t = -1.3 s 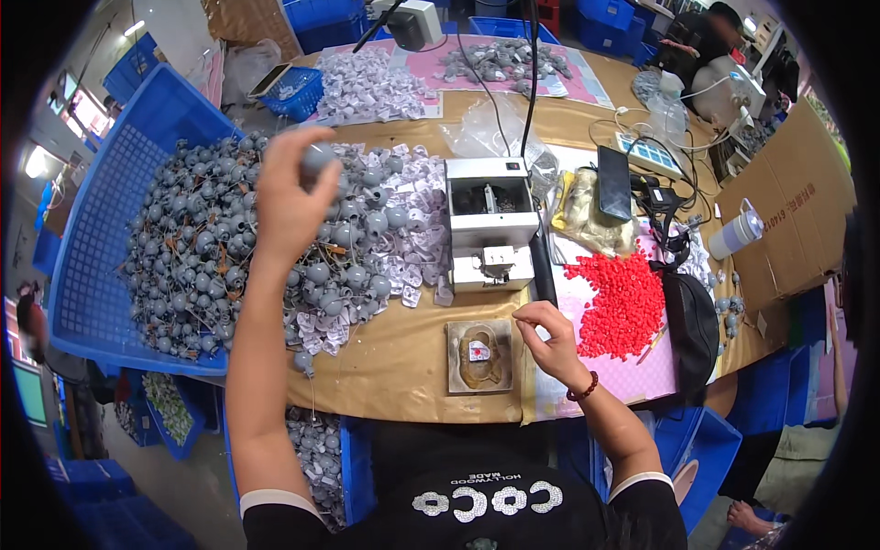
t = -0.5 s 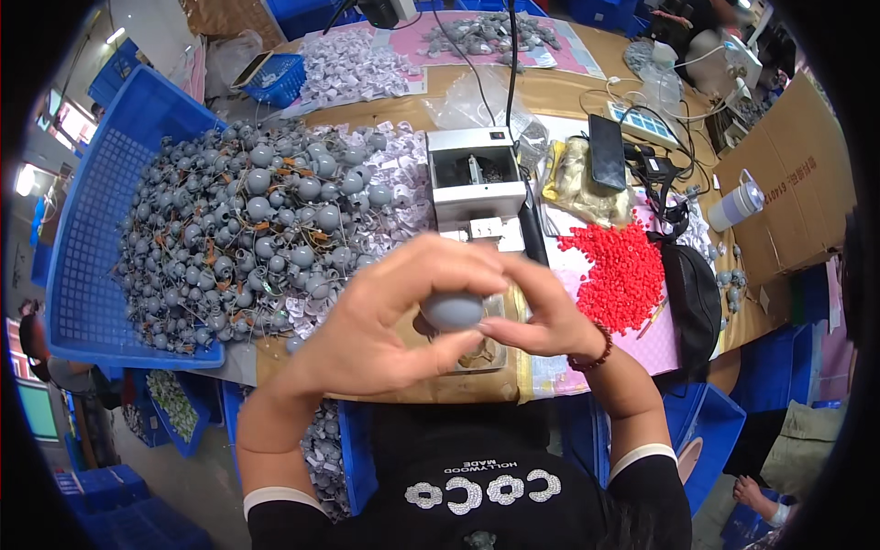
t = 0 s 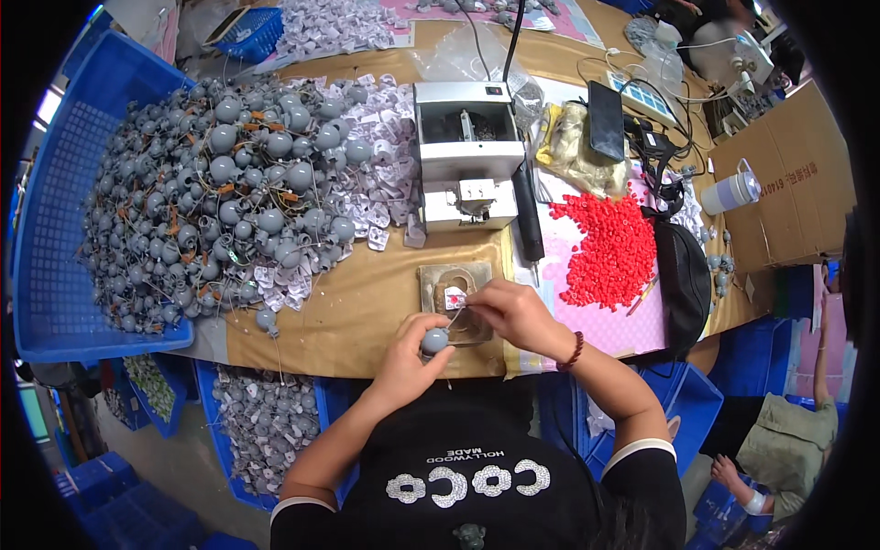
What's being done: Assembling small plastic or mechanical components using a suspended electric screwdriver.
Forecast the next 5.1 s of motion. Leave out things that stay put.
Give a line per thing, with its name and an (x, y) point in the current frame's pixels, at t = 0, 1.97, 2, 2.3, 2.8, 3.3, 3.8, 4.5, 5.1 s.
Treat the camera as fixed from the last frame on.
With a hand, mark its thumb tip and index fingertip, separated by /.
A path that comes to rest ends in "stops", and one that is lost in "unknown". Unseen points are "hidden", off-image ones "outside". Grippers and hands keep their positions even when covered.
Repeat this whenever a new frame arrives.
black electric screwdriver: (527, 213) (527, 213) (527, 213) (527, 213) (527, 213) (527, 213) (527, 206) (543, 130) (517, 237)
gray wired plastic ball assembly: (436, 340) (413, 310) (413, 309) (415, 308) (481, 276) (459, 287) stops
left hand: (445, 349)/(442, 322) (446, 329)/(456, 299) (446, 329)/(456, 299) (445, 326)/(456, 299) (441, 325)/(453, 301) (446, 319)/(453, 299) (456, 307)/(456, 285) stops
right hand: (476, 313)/(469, 302) (508, 307)/(497, 286) (512, 307)/(501, 285) (510, 311)/(503, 295) (486, 287)/(483, 259) (463, 298)/(461, 272) (523, 205)/(538, 183) (473, 160)/(497, 116) (459, 269)/(477, 203)

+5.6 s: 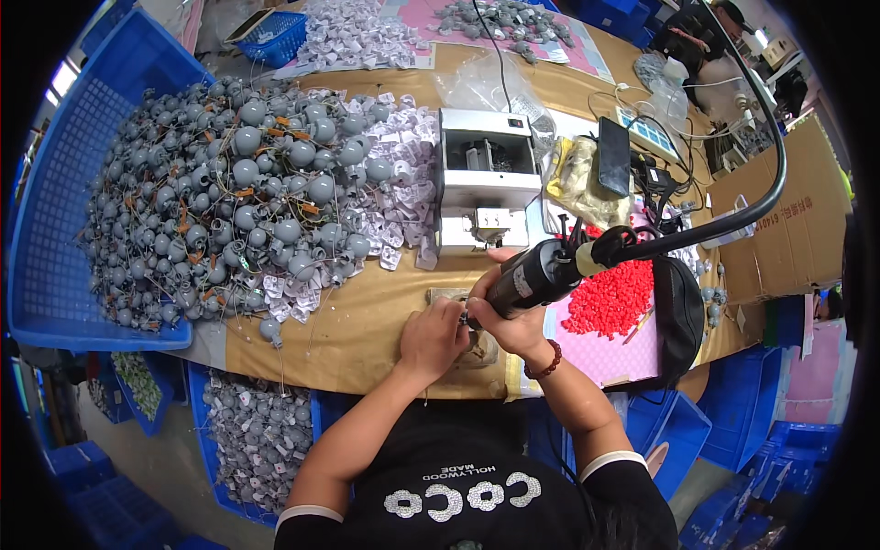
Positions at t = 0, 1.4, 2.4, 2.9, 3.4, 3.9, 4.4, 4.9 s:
black electric screwdriver: (529, 279) (565, 219) (540, 243) stops
gray wired plastic ball assembly: (465, 318) (468, 308) (260, 475) hidden hidden hidden hidden hidden
small white plastic plate: hidden (467, 323) (266, 478) hidden hidden hidden hidden hidden
small white plastic plate: hidden hidden hidden hidden hidden (407, 317) (415, 335) hidden
left hand: (461, 329)/(458, 314) (463, 330)/(461, 307) (272, 477)/(255, 467) (264, 463)/(255, 455) (433, 274)/(427, 244) (399, 313)/(402, 304) (418, 344)/(418, 326) (468, 330)/(473, 319)
right hand: (468, 305)/(489, 248) (543, 230)/(550, 221) (558, 269)/(554, 265) (596, 279)/(592, 269) (586, 285)/(584, 281) (588, 282)/(583, 275) (572, 293)/(569, 285) (492, 320)/(499, 315)

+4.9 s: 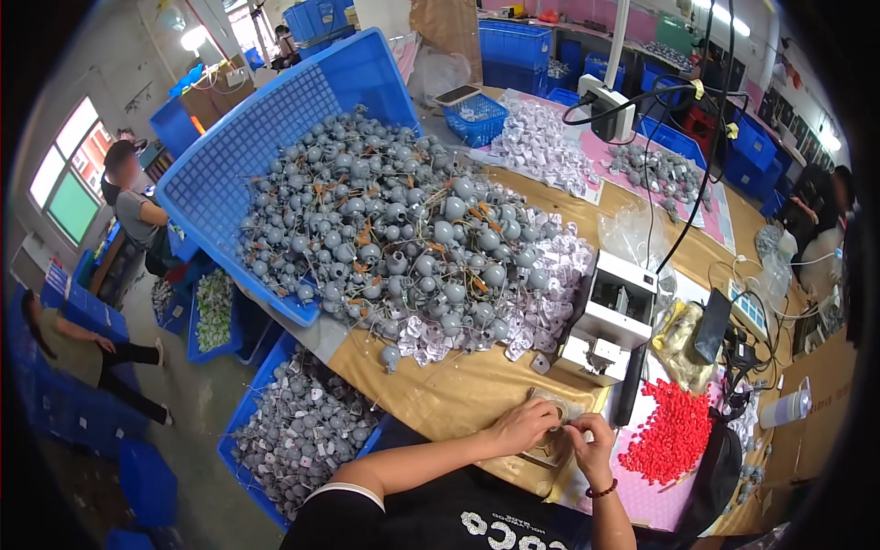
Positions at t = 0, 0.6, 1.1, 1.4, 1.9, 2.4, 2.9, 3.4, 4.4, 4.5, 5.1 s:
gray wired plastic ball assembly: hidden hidden hidden hidden (431, 150) (464, 139) (524, 203) (535, 422) (523, 437) (523, 436) (512, 411)
left hand: (546, 431)/(554, 423) (544, 428)/(561, 406) (499, 226)/(494, 203) (468, 194)/(454, 173) (446, 155)/(426, 153) (474, 158)/(476, 132) (523, 231)/(552, 202) (551, 405)/(557, 421) (518, 451)/(527, 444) (516, 448)/(525, 441) (523, 439)/(544, 422)
right hand: (567, 431)/(575, 428) (551, 429)/(555, 426) (550, 435)/(551, 425) (582, 430)/(589, 416) (612, 421)/(613, 414) (607, 418)/(607, 412) (607, 415)/(613, 402) (583, 412)/(574, 400) (545, 440)/(545, 429) (543, 442)/(545, 431) (580, 453)/(584, 432)

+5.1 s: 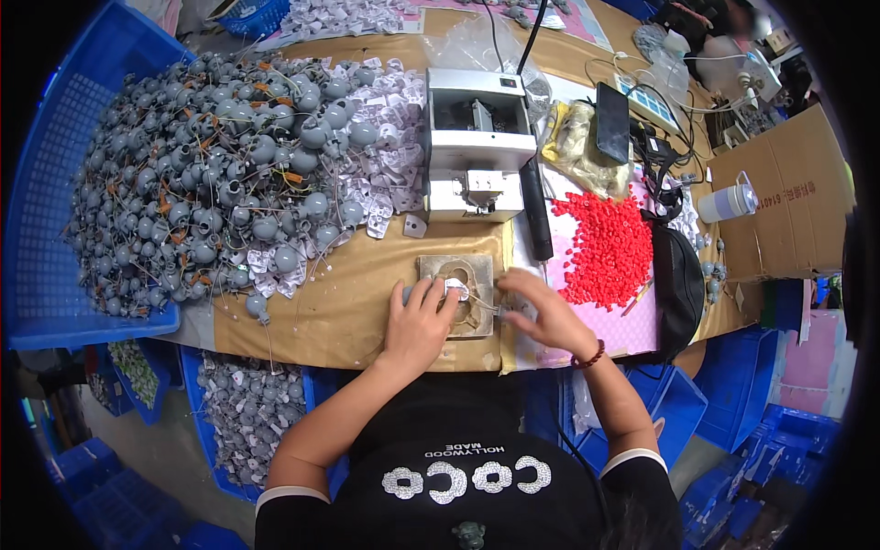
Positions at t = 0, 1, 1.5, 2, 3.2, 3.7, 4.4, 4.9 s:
black electric screwdriver: (536, 210) (536, 210) (539, 198) (648, 192) (533, 244) (525, 286) (532, 210) (532, 210)
gray wired plastic ball assembly: (410, 294) (461, 280) (461, 274) (462, 281) (461, 285) (456, 287) (463, 283) (370, 328)
small white plastic plate: (457, 289) (450, 289) (464, 290) (461, 294) hidden hidden (457, 298) (364, 338)
left hand: (440, 319)/(452, 291) (440, 316)/(449, 297) (454, 301)/(461, 275) (454, 299)/(455, 276) (452, 299)/(453, 278) (453, 300)/(455, 277) (454, 302)/(451, 281) (363, 346)/(351, 326)
right hand: (513, 309)/(505, 284) (465, 291)/(460, 264) (525, 217)/(542, 188) (562, 188)/(607, 141) (462, 275)/(482, 214) (457, 300)/(473, 257) (505, 241)/(512, 223) (462, 252)/(458, 252)

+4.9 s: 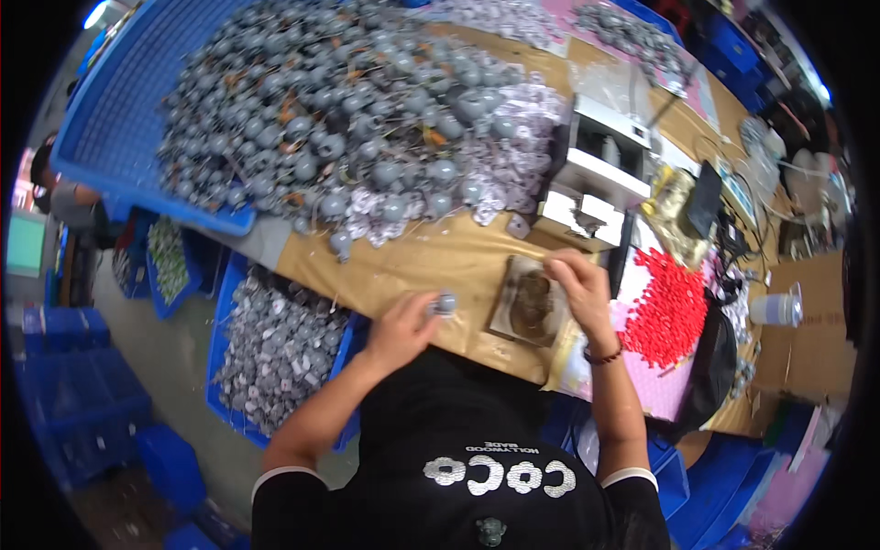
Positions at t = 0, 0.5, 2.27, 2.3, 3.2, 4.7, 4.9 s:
gray wired plastic ball assembly: hidden hidden hidden hidden (526, 120) (497, 312) (499, 310)
tiny red plastic piece: hidden hidden (624, 293) (610, 296) (533, 297) hidden hidden
left hand: (429, 318)/(426, 295) (261, 399)/(254, 393) (526, 318)/(541, 308) (527, 316)/(541, 306) (515, 115)/(519, 101) (499, 336)/(508, 317) (504, 328)/(517, 306)
right hand: (553, 264)/(548, 264) (652, 292)/(652, 284) (622, 309)/(625, 301) (611, 311)/(615, 303) (546, 306)/(550, 292) (537, 327)/(535, 309) (534, 326)/(534, 312)

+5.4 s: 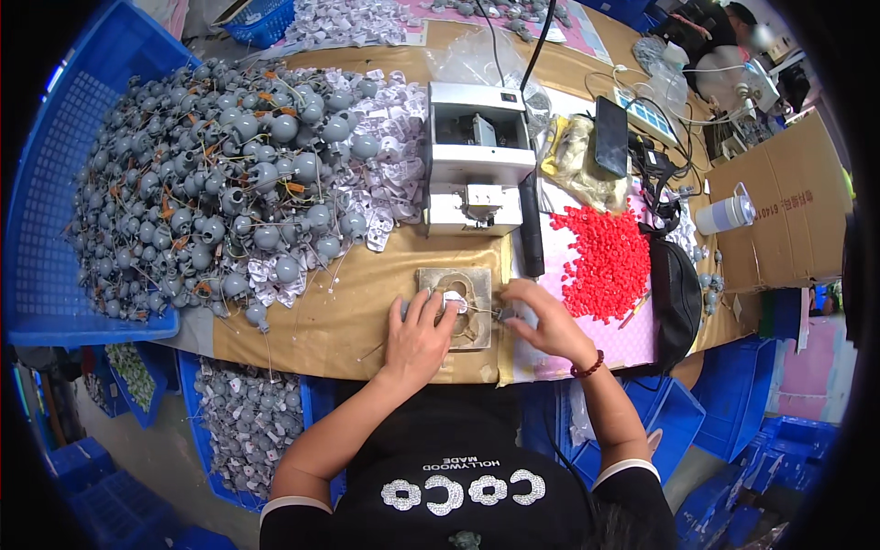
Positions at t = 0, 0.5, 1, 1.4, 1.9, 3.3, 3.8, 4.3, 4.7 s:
black electric screwdriver: (531, 230) (531, 230) (531, 230) (531, 230) (531, 230) (524, 132) (522, 248) (517, 297) (518, 290)
gray wired plastic ball assembly: (509, 313) (502, 276) (459, 289) (460, 290) (458, 291) (455, 289) hidden hidden hidden
left hand: (443, 333)/(451, 305) (441, 332)/(451, 305) (440, 331)/(448, 311) (445, 318)/(443, 312) (444, 321)/(443, 312) (452, 311)/(456, 290) stops
right hand: (511, 317)/(507, 297) (500, 287)/(495, 267) (457, 301)/(469, 290) (460, 304)/(472, 290) (461, 304)/(454, 275) (475, 160)/(501, 113) (464, 273)/(487, 210) (452, 312)/(466, 271) (453, 305)/(467, 263)

